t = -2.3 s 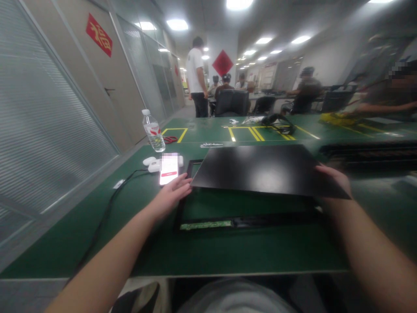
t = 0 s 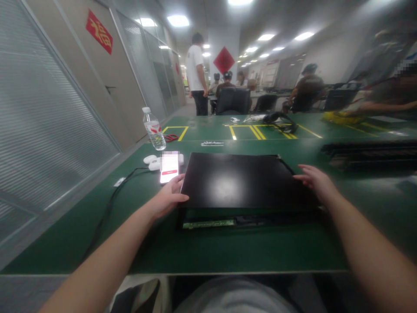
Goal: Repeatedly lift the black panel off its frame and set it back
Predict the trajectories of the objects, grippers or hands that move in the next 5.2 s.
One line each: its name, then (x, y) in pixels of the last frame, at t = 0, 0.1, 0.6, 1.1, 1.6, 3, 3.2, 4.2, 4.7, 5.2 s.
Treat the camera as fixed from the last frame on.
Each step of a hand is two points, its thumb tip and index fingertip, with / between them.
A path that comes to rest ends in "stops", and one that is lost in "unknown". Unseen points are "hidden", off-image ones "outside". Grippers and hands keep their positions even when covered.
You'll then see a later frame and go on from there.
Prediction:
right hand: (301, 169)/(297, 167) (301, 169)/(297, 167) (304, 168)/(298, 166) (304, 167)/(298, 167) (303, 167)/(298, 168) (299, 170)/(294, 173) stops

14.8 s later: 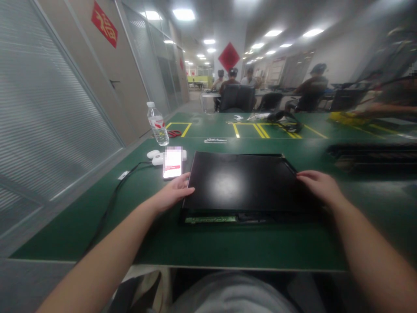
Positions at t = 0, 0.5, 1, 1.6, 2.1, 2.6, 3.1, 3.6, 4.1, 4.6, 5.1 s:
right hand: (299, 176)/(297, 177) (300, 176)/(297, 176) (300, 177)/(297, 177) (300, 177)/(297, 177) (300, 178)/(297, 177) (301, 177)/(298, 177) (300, 178)/(298, 178) (300, 178)/(298, 178) (300, 177)/(298, 177) (300, 177)/(298, 176) (291, 180)/(286, 177)

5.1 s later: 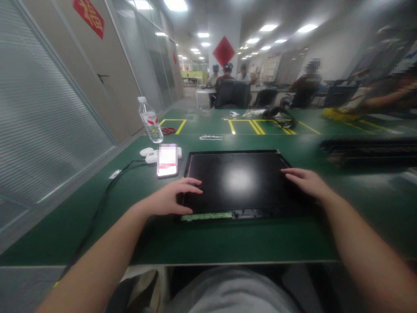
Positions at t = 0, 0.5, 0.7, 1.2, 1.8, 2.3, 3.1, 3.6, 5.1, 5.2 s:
left hand: (190, 212)/(202, 194) (190, 209)/(201, 201) (191, 210)/(201, 200) (191, 190)/(195, 181) (184, 185)/(195, 179) (182, 184)/(192, 181) (182, 184)/(194, 181) (183, 184)/(191, 179) (176, 186)/(174, 187) (176, 185)/(174, 186)

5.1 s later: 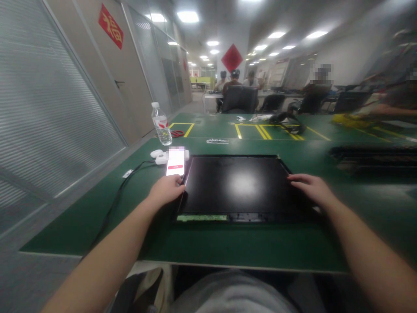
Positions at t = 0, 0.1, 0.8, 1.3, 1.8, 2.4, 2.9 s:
left hand: (182, 187)/(181, 188) (183, 187)/(180, 188) (181, 186)/(179, 188) (180, 185)/(176, 187) (180, 184)/(176, 188) (186, 181)/(182, 188) (188, 176)/(181, 181)

